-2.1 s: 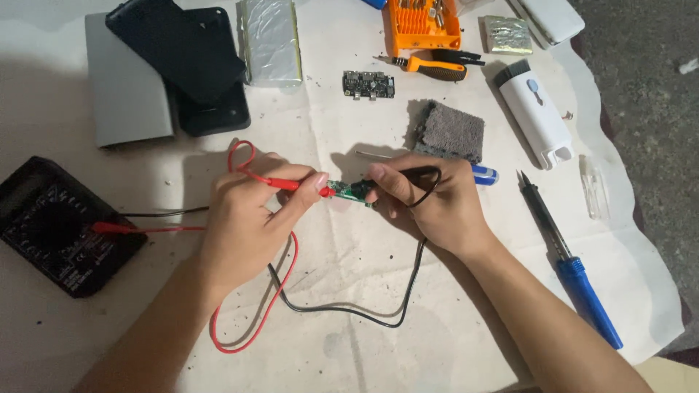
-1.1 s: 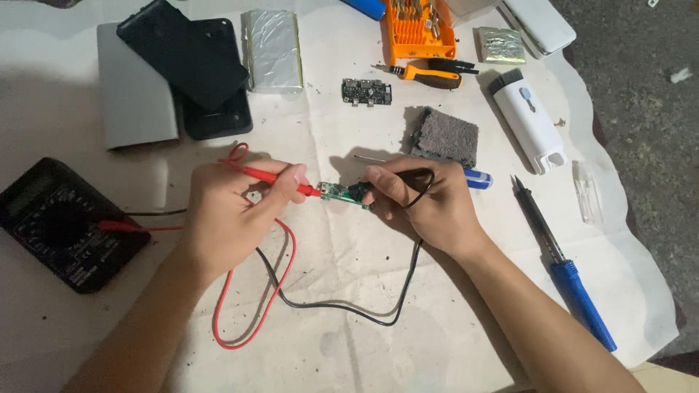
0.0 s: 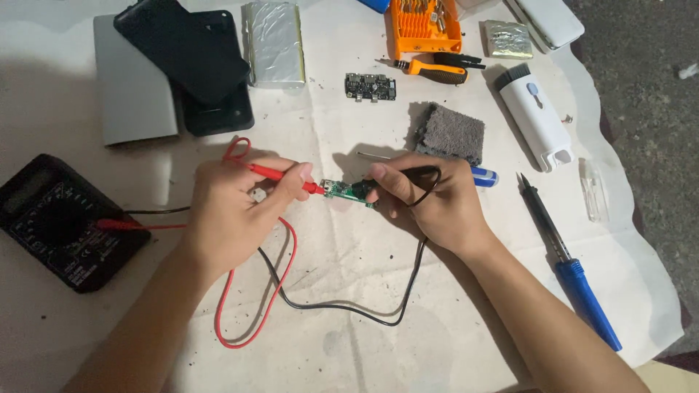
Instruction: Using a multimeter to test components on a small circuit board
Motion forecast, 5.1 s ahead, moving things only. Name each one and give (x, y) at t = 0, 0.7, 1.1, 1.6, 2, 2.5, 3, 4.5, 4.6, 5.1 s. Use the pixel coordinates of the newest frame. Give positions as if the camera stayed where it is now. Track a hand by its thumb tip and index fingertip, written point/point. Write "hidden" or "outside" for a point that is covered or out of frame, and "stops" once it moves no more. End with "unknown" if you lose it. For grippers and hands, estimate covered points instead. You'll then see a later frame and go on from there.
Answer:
red multimeter probe: (278, 177) (277, 178) (279, 179) (271, 174) (276, 174) (272, 169) (272, 170) (267, 162) (266, 162) (258, 158)
left hand: (305, 170)/(307, 184) (302, 169)/(304, 186) (306, 169)/(307, 184) (297, 162)/(299, 179) (302, 164)/(303, 176) (297, 161)/(298, 174) (295, 161)/(297, 174) (290, 156)/(299, 175) (289, 154)/(300, 172) (282, 145)/(294, 172)

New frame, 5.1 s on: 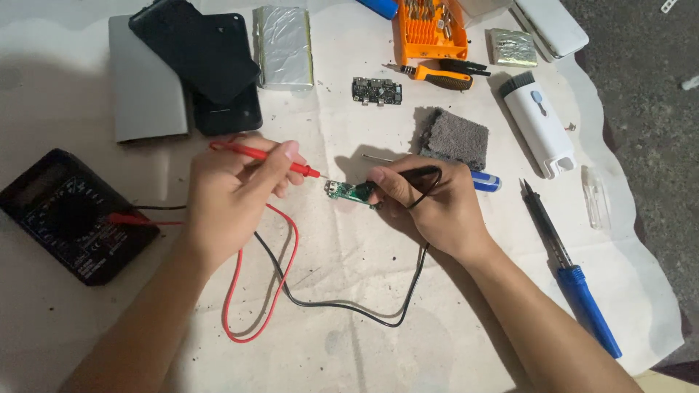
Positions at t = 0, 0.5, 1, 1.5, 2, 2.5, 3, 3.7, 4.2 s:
red multimeter probe: (265, 156) (278, 164) (275, 164) (277, 167) (281, 169) (280, 168) (279, 170) (287, 174) (285, 171)
black multimeter probe: (401, 176) (401, 175) (401, 178) (387, 185) (391, 180) (390, 179) (406, 174) (405, 171) (400, 174)
left hand: (288, 144)/(300, 171) (304, 157)/(307, 176) (299, 158)/(305, 173) (303, 159)/(309, 179) (306, 161)/(310, 183) (305, 159)/(309, 180) (304, 162)/(310, 184) (313, 169)/(317, 182) (314, 166)/(314, 175)
right hand: (376, 172)/(372, 197) (375, 169)/(372, 198) (377, 171)/(370, 186) (362, 182)/(358, 201) (367, 176)/(361, 196) (369, 175)/(361, 190) (388, 161)/(383, 183) (384, 161)/(380, 184) (380, 164)/(378, 186)

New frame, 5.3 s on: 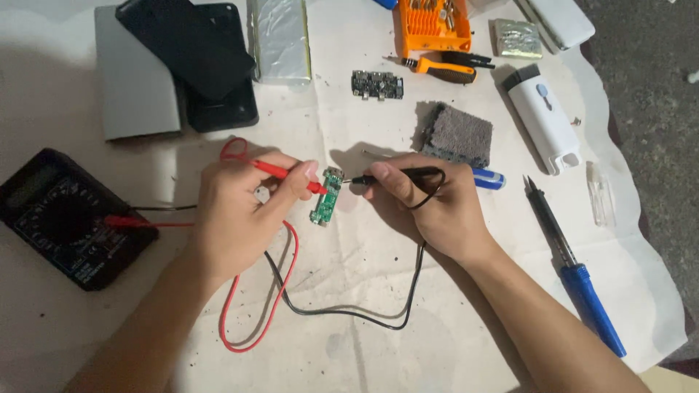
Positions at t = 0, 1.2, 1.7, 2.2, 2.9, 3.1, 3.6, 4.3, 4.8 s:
left hand: (311, 167)/(310, 186) (312, 165)/(311, 189) (313, 168)/(311, 190) (312, 164)/(311, 190) (311, 163)/(311, 187) (310, 164)/(311, 192) (303, 153)/(303, 179) (308, 157)/(309, 175) (309, 157)/(310, 176)
right hand: (377, 168)/(367, 188) (377, 168)/(366, 172) (376, 170)/(366, 187) (373, 175)/(362, 191) (374, 169)/(363, 189) stops

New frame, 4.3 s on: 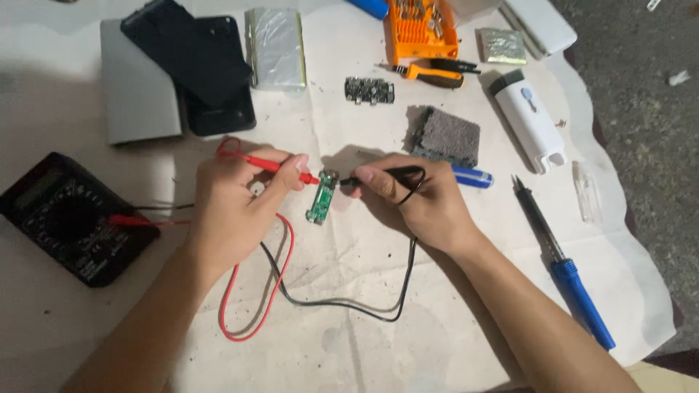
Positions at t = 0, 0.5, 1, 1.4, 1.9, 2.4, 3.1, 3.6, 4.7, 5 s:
black multimeter probe: (382, 176) (385, 173) (387, 176) (384, 179) (384, 177) (386, 182) (372, 197) stops
right hand: (364, 172)/(355, 188) (365, 167)/(359, 187) (366, 172)/(358, 189) (362, 173)/(357, 196) (356, 171)/(353, 183) (356, 176)/(356, 185) (344, 193)/(343, 211) (347, 197)/(346, 209) (349, 188)/(348, 202) (344, 191)/(343, 207)

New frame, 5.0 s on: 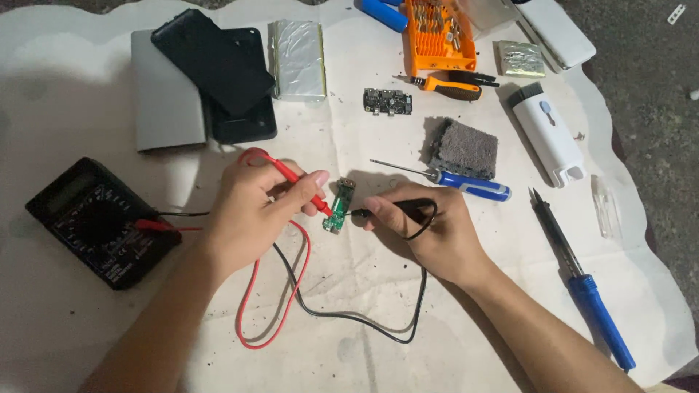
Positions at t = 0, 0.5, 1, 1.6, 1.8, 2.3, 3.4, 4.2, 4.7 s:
red multimeter probe: (294, 178) (294, 178) (294, 181) (290, 180) (292, 181) (290, 181) (295, 186) (293, 186) (296, 196)
black multimeter probe: (393, 206) (391, 210) (388, 214) (387, 214) (383, 221) (381, 218) (387, 215) stops
left hand: (322, 176)/(317, 198) (322, 175)/(317, 199) (319, 177)/(316, 196) (316, 181)/(312, 201) (319, 180)/(315, 203) (319, 185)/(314, 204) (326, 187)/(323, 208) (322, 191)/(317, 210) (324, 194)/(319, 211)
right hand: (363, 201)/(362, 217) (361, 200)/(359, 214) (361, 208)/(359, 224) (360, 206)/(358, 218) (353, 222)/(350, 227) (349, 215)/(347, 225) (362, 208)/(361, 222) (363, 204)/(362, 219) (360, 203)/(358, 221)

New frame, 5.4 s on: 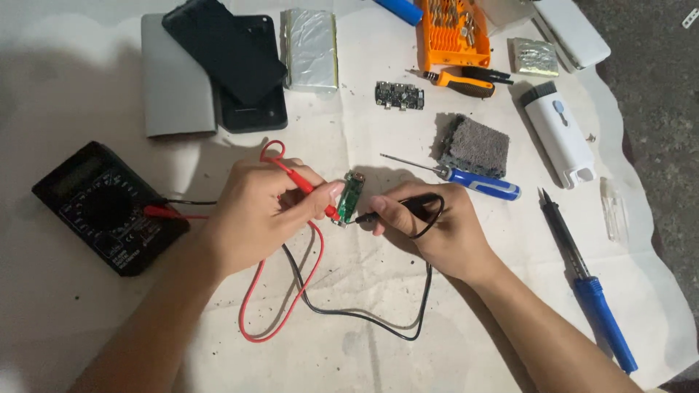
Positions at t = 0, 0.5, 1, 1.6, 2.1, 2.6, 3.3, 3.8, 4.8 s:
left hand: (336, 187)/(330, 207) (352, 198)/(323, 210) (329, 181)/(320, 200) stops
right hand: (370, 195)/(368, 214) (375, 206)/(373, 227) (377, 204)/(373, 221) (377, 202)/(368, 215) (377, 204)/(372, 222) (377, 204)/(373, 224) (378, 199)/(368, 215) stops

